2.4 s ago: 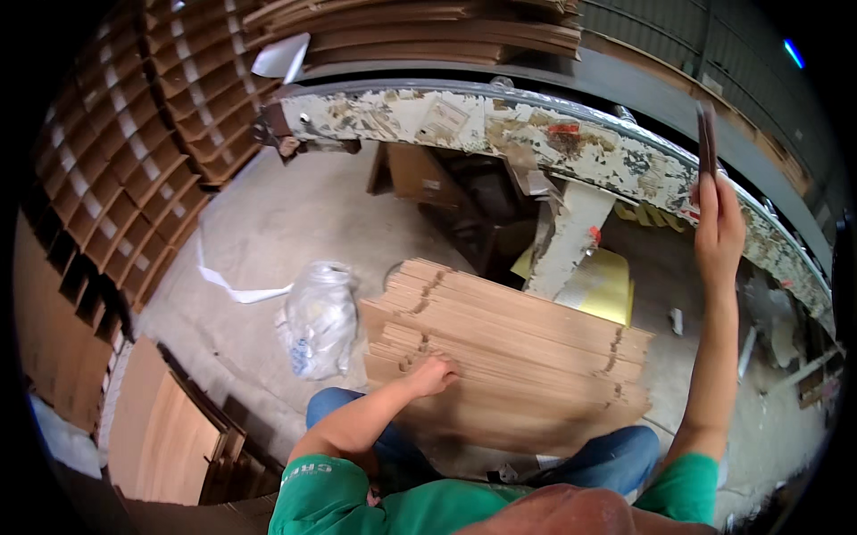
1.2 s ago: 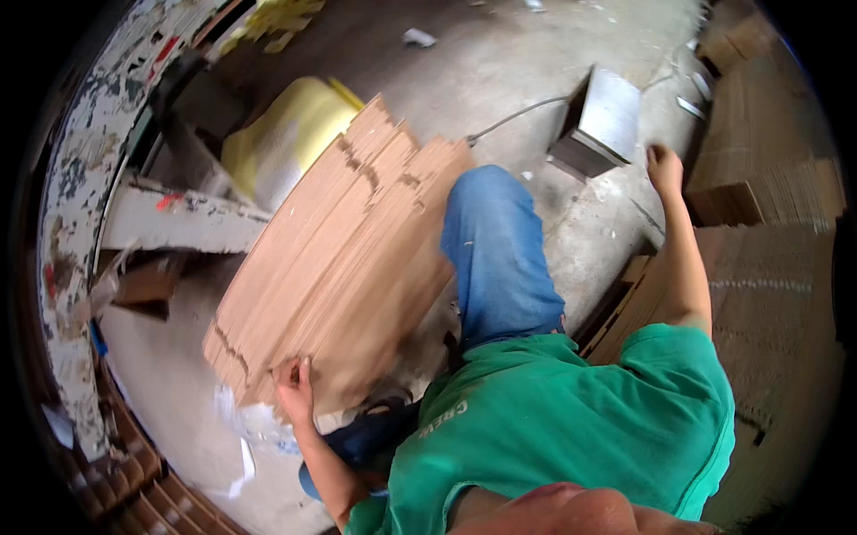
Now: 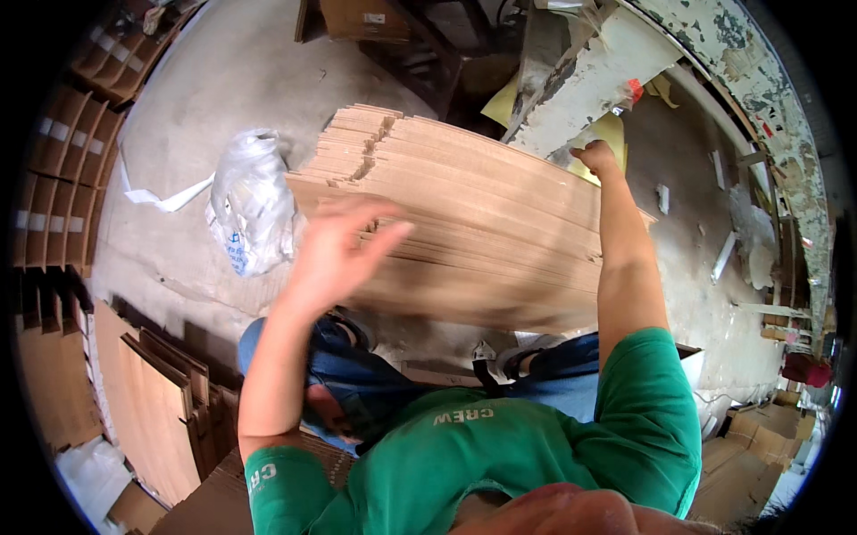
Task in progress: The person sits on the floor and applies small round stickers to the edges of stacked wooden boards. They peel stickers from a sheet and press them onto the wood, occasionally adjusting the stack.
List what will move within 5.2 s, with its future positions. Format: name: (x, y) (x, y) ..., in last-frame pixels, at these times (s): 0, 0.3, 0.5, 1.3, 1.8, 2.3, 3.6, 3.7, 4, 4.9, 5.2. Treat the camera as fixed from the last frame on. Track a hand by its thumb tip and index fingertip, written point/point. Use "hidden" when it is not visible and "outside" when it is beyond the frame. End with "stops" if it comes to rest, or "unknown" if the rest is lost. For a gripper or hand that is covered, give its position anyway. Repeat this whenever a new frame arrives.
sheet of small round stickers: hidden hidden hidden (542, 253) (491, 367) (511, 329) (471, 365) (464, 358) (465, 359) (497, 373) (491, 339)
left hand: (396, 228)/(390, 213) (414, 239)/(410, 231) (421, 232)/(418, 225) (501, 265)/(501, 241) (513, 345)/(525, 329) (504, 319)/(501, 269) (488, 327)/(489, 305) (480, 329)/(482, 302) (477, 325)/(483, 300) (499, 340)/(507, 312) (492, 330)/(502, 298)
right hand: (571, 152)/(589, 150) (555, 165)/(578, 141) (566, 160)/(579, 158) (557, 302)/(555, 308) (533, 347)/(540, 313) (536, 330)/(532, 316) (504, 323)/(495, 313) (491, 322)/(482, 314) (482, 318)/(474, 310) (540, 348)/(535, 345) (588, 301)/(579, 298)

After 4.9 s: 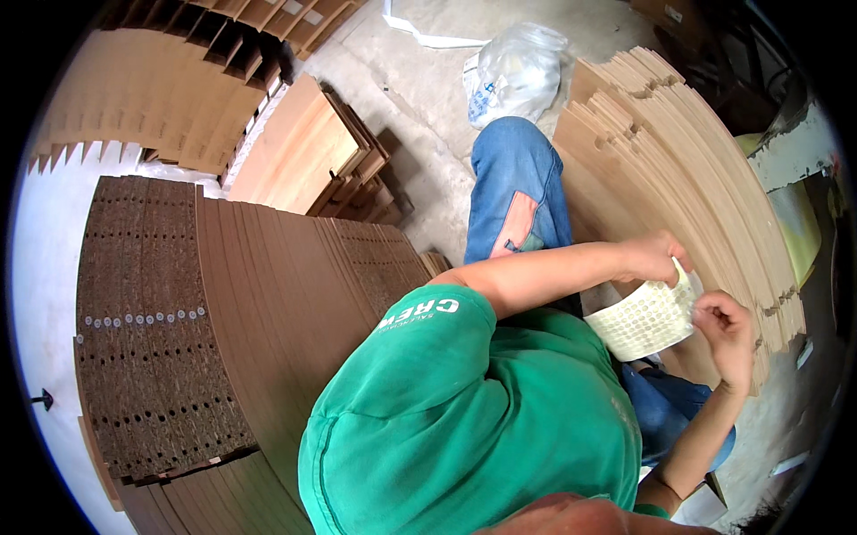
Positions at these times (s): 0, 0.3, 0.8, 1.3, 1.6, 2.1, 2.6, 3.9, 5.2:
sheet of small round stickers: (651, 313) (667, 281) (645, 278) (649, 292) (654, 298) (641, 213) (549, 76) (541, 89) (541, 84)
thin bundle of notched brown boards: (669, 221) (669, 221) (669, 221) (669, 221) (669, 221) (669, 221) (669, 221) (687, 244) (692, 245)
left hand: (672, 286)/(688, 273) (673, 272)/(695, 254) (646, 270)/(657, 266) (650, 282)/(655, 282) (650, 293)/(657, 293) (631, 173)/(644, 168) (561, 102)/(543, 103) (554, 107)/(540, 100) (554, 99)/(541, 109)
right hand: (701, 312)/(701, 305) (749, 312)/(744, 304) (738, 303)/(732, 295) (743, 302)/(736, 294) (743, 307)/(735, 302) (742, 304)/(736, 295) (689, 299)/(689, 296) (747, 378)/(743, 385) (732, 379)/(737, 379)

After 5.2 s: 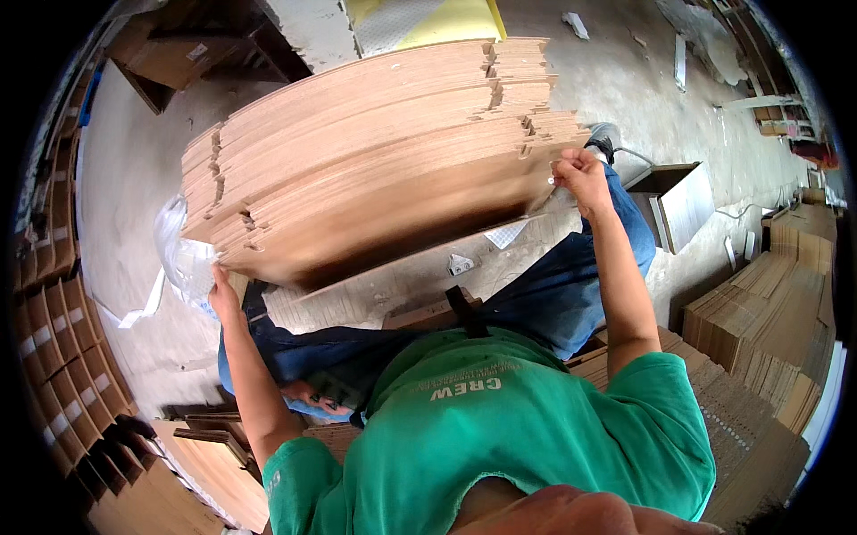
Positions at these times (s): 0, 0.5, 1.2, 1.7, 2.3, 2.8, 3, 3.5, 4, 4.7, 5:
sheet of small round stickers: (201, 267) (200, 269) (213, 279) (216, 278) (208, 275) (201, 287) (204, 288) (193, 263) (188, 246) (215, 289) (226, 293)
thin bundle of notched brown boards: (388, 171) (385, 173) (380, 179) (383, 181) (383, 178) (385, 183) (383, 178) (365, 193) (379, 178) (407, 265) (414, 269)
left hand: (215, 264)/(225, 272) (216, 263)/(220, 270) (221, 274)/(226, 279) (224, 291)/(214, 282) (216, 261)/(223, 270) (224, 289)/(216, 283) (225, 299)/(213, 284) (209, 235)/(218, 248) (213, 228)/(218, 245) (219, 291)/(229, 289) (237, 303)/(245, 300)
right hand: (554, 162)/(558, 152) (548, 151)/(560, 143) (563, 149)/(565, 141) (568, 152)/(569, 136) (555, 146)/(555, 133) (573, 153)/(579, 146) (564, 179)/(572, 185) (566, 153)/(574, 157) (575, 100)/(565, 110) (607, 187)/(599, 192) (599, 186)/(588, 191)

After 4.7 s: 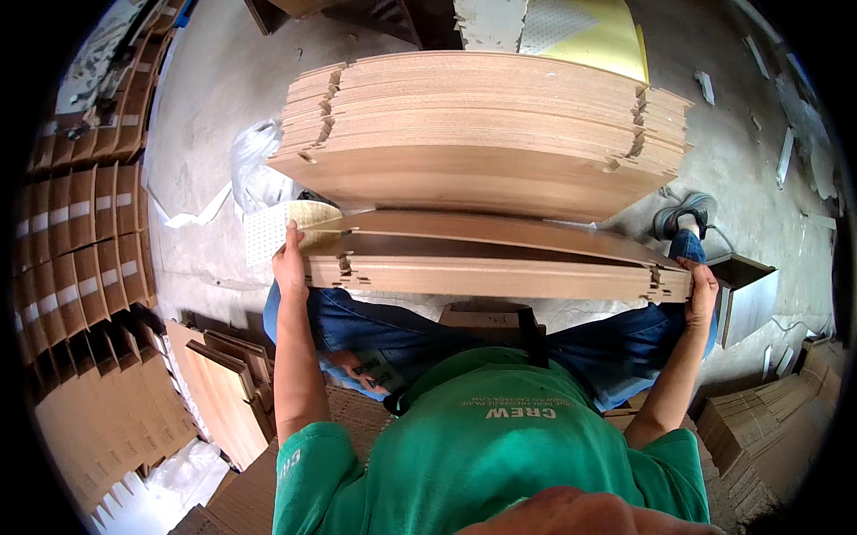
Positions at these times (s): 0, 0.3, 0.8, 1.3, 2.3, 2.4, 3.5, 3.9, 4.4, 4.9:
sheet of small round stickers: (285, 230) (295, 238) (296, 197) (259, 207) (239, 188) (238, 190) (442, 189) (495, 242) (498, 226) (228, 184)
thin bundle of notched brown boards: (495, 274) (500, 280) (504, 268) (498, 251) (495, 180) (496, 179) (499, 171) stops
left hand: (289, 234)/(299, 233) (304, 251)/(312, 249) (305, 217)/(304, 222) (303, 215)/(281, 209) (296, 158)/(262, 173) (296, 157)/(262, 174) (440, 225)/(439, 196) (488, 251)/(498, 200) (506, 241)/(514, 212) (239, 204)/(235, 179)
right hand: (694, 263)/(686, 264) (688, 259)/(676, 259) (690, 270)/(681, 268) (695, 246)/(680, 251) (695, 176)/(692, 193) (699, 174)/(693, 192) (726, 285)/(726, 260) (543, 261)/(551, 210) (530, 244)/(528, 229) (566, 229)/(567, 229)

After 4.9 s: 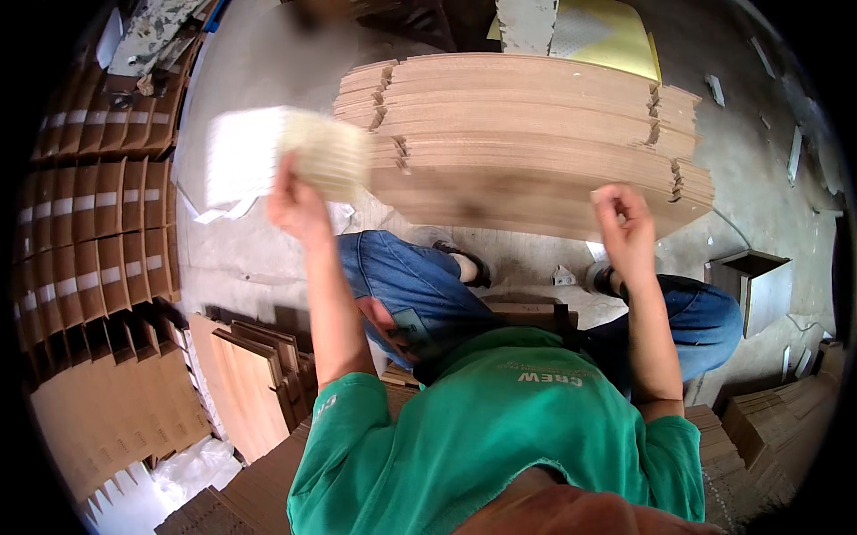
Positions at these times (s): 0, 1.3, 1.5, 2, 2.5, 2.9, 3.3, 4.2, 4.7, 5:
sheet of small round stickers: (287, 155) (321, 184) (321, 185) (337, 197) (332, 189) (323, 184) (340, 198) (337, 196) stops
thin bundle of notched brown boards: (536, 163) (551, 181) (549, 183) (546, 179) (548, 178) (553, 177) (547, 169) (549, 168) (544, 161) (542, 159)
left hand: (295, 175)/(294, 152) (339, 183)/(336, 190) (342, 183)/(336, 191) (341, 173)/(336, 182) (349, 173)/(341, 180) (342, 189)/(335, 182) (346, 176)/(346, 180) (346, 183)/(341, 180) (351, 155)/(345, 170) (351, 159)/(346, 175)
right hand: (598, 202)/(599, 202) (646, 254)/(651, 248) (649, 257)/(652, 249) (651, 262)/(652, 252) (652, 254)/(652, 248) (654, 252)/(655, 248) (648, 248)/(647, 246) (653, 236)/(655, 231) (675, 211)/(674, 212) (682, 194)/(684, 198)

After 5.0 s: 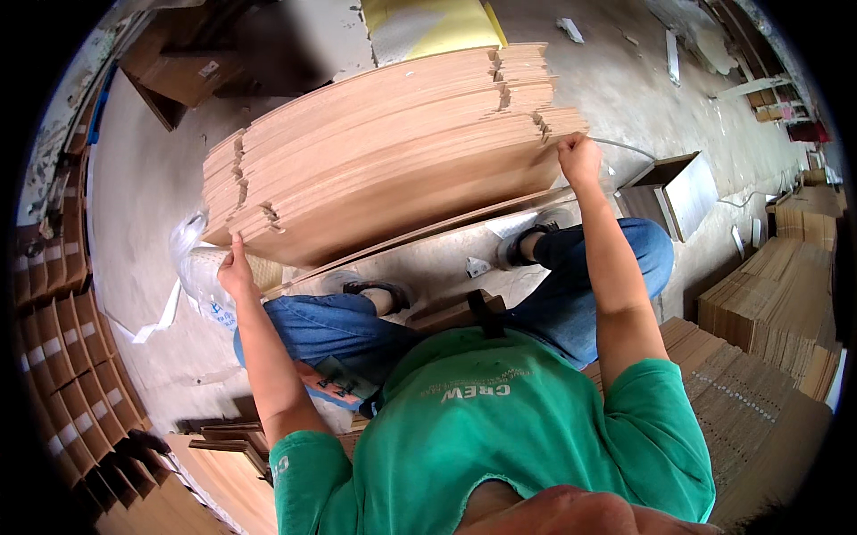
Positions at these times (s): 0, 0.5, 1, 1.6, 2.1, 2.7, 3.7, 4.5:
sheet of small round stickers: (234, 270) (232, 273) (198, 270) (442, 196) (439, 201) (435, 192) (209, 150) (203, 200)
thin bundle of notched brown boards: (404, 169) (401, 167) (405, 169) (395, 174) (395, 174) (395, 174) (395, 174) (422, 260)
thick stack of notched brown boards: (372, 110) (372, 110) (372, 110) (372, 110) (372, 110) (372, 110) (364, 134) (402, 206)
left hand: (236, 236)/(240, 252) (244, 245)/(245, 258) (197, 255)/(200, 254) (443, 212)/(440, 182) (452, 223)/(447, 198) (446, 216)/(446, 203) (202, 169)/(178, 168) (232, 210)/(225, 221)
right hand: (560, 142)/(564, 145) (576, 147)/(573, 135) (575, 163)/(578, 147) (507, 225)/(515, 228) (487, 210)/(483, 187) (506, 126)/(506, 118) (413, 80)/(432, 78) (600, 103)/(594, 110)

